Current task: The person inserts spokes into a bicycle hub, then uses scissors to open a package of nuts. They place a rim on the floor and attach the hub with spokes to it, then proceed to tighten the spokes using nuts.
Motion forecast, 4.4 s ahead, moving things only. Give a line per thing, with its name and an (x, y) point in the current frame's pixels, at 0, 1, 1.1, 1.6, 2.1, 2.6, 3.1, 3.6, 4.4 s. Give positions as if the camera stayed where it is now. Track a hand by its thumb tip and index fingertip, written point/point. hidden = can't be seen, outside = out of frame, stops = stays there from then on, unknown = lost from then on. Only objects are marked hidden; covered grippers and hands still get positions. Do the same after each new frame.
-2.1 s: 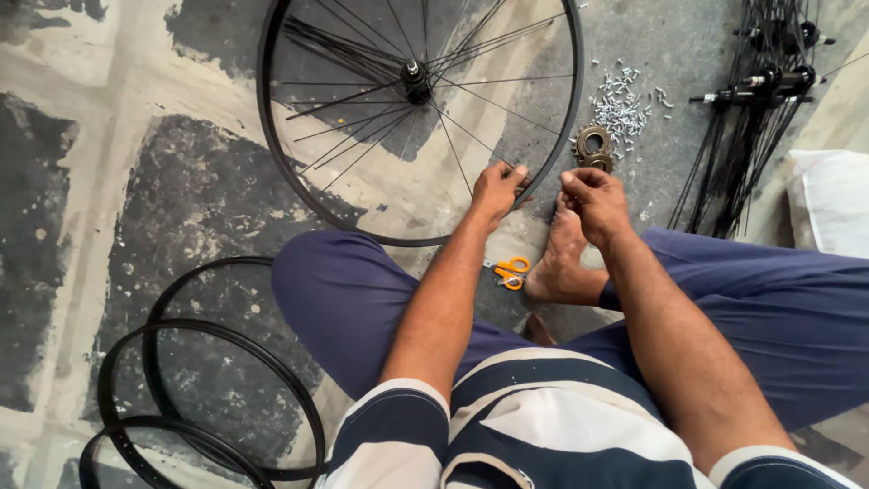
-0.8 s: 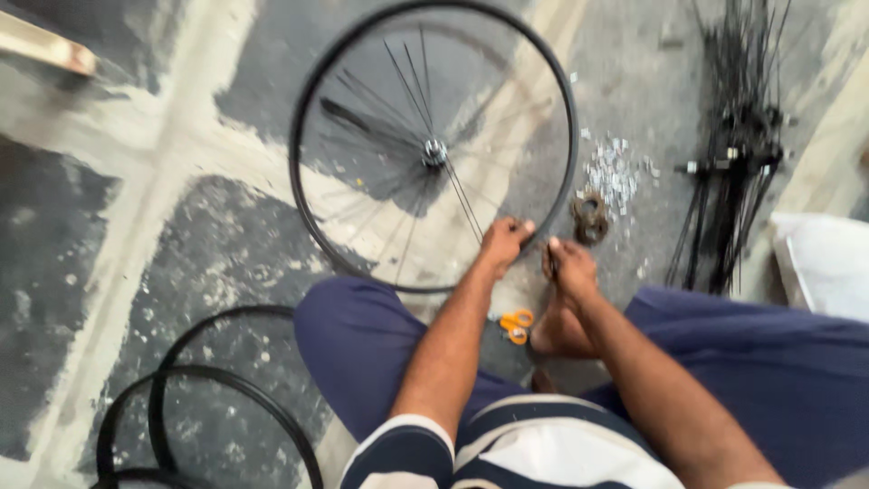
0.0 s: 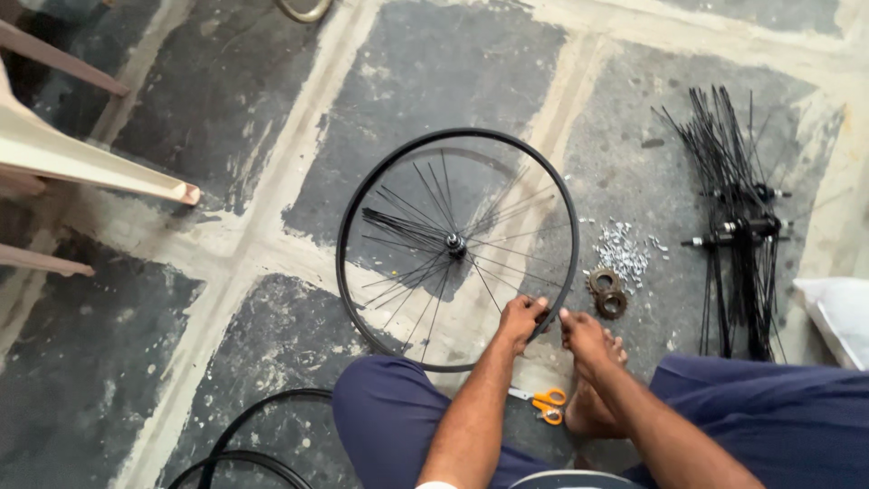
left hand: (544, 298)/(544, 306) (539, 290)/(540, 298) (537, 289)/(539, 297) (510, 299)/(491, 296) (519, 319)/(513, 320) (528, 317)/(517, 318) (537, 307)/(535, 318) (541, 293)/(542, 306) (542, 293)/(542, 307)
right hand: (567, 304)/(561, 323) (567, 303)/(561, 317) (569, 304)/(560, 317) (562, 306)/(559, 305) (556, 306)/(560, 303) (558, 309)/(558, 304) (578, 321)/(575, 314) (565, 316)/(560, 320) (560, 319)/(560, 314)

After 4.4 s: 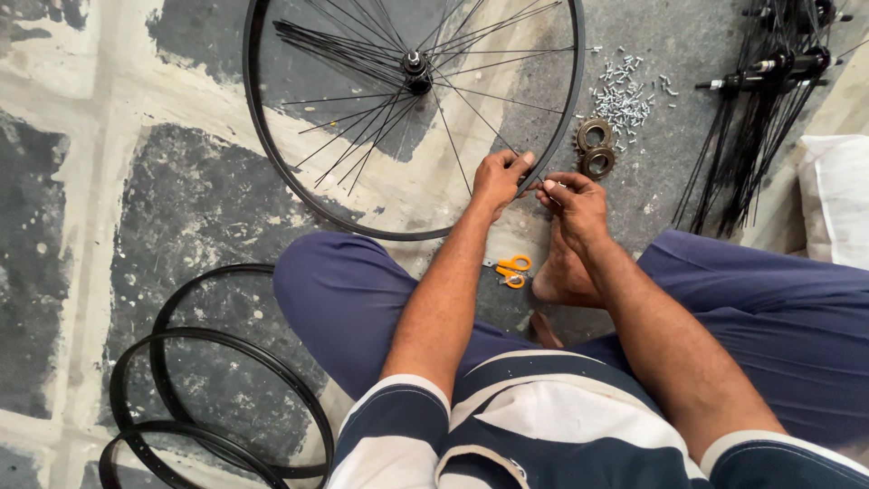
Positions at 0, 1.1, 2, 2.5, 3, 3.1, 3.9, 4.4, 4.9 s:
left hand: (531, 154)/(528, 171) (534, 156)/(532, 171) (526, 156)/(526, 160) (530, 157)/(529, 162) (529, 154)/(528, 159) (529, 154)/(527, 160) (386, 135)/(382, 136) (433, 157)/(428, 158) (523, 176)/(523, 181)
right hand: (549, 184)/(549, 178) (552, 173)/(545, 191) (555, 170)/(545, 190) (555, 176)/(551, 189) (560, 168)/(552, 187) (557, 166)/(552, 186) (535, 180)/(546, 194) (534, 175)/(545, 185) (570, 138)/(563, 152)

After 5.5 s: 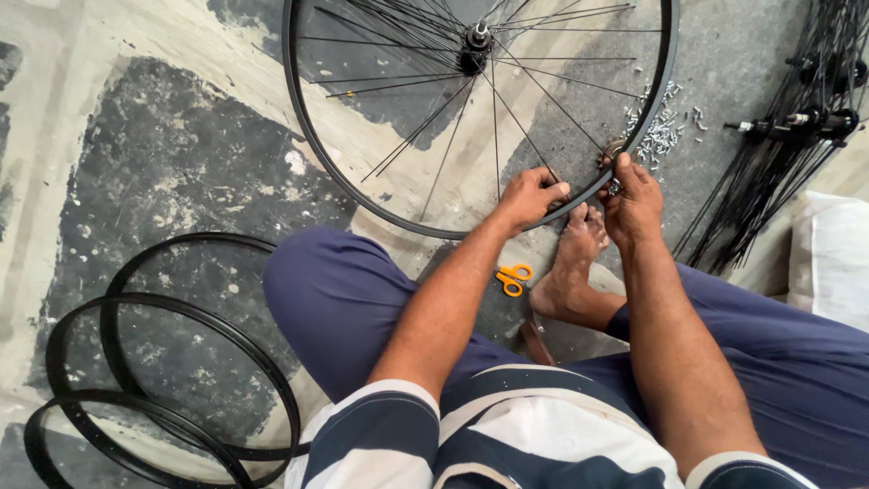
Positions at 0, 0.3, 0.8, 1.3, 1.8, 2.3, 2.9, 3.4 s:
black bicycle wheel with hub and partly laced spokes: (475, 49) (474, 50) (475, 53) (475, 53) (475, 55) (473, 56) (476, 52) (483, 66)
left hand: (567, 188)/(562, 192) (571, 186)/(563, 190) (571, 189)/(564, 194) (570, 191)/(564, 197) (566, 195)/(562, 198) (566, 178)/(564, 190) (579, 175)/(571, 185) (567, 177)/(562, 186)
right hand: (627, 157)/(616, 161) (628, 155)/(616, 158) (631, 155)/(618, 158) (632, 157)/(619, 159) (632, 157)/(621, 160) (633, 154)/(618, 157) (601, 205)/(594, 201) (603, 209)/(604, 202)

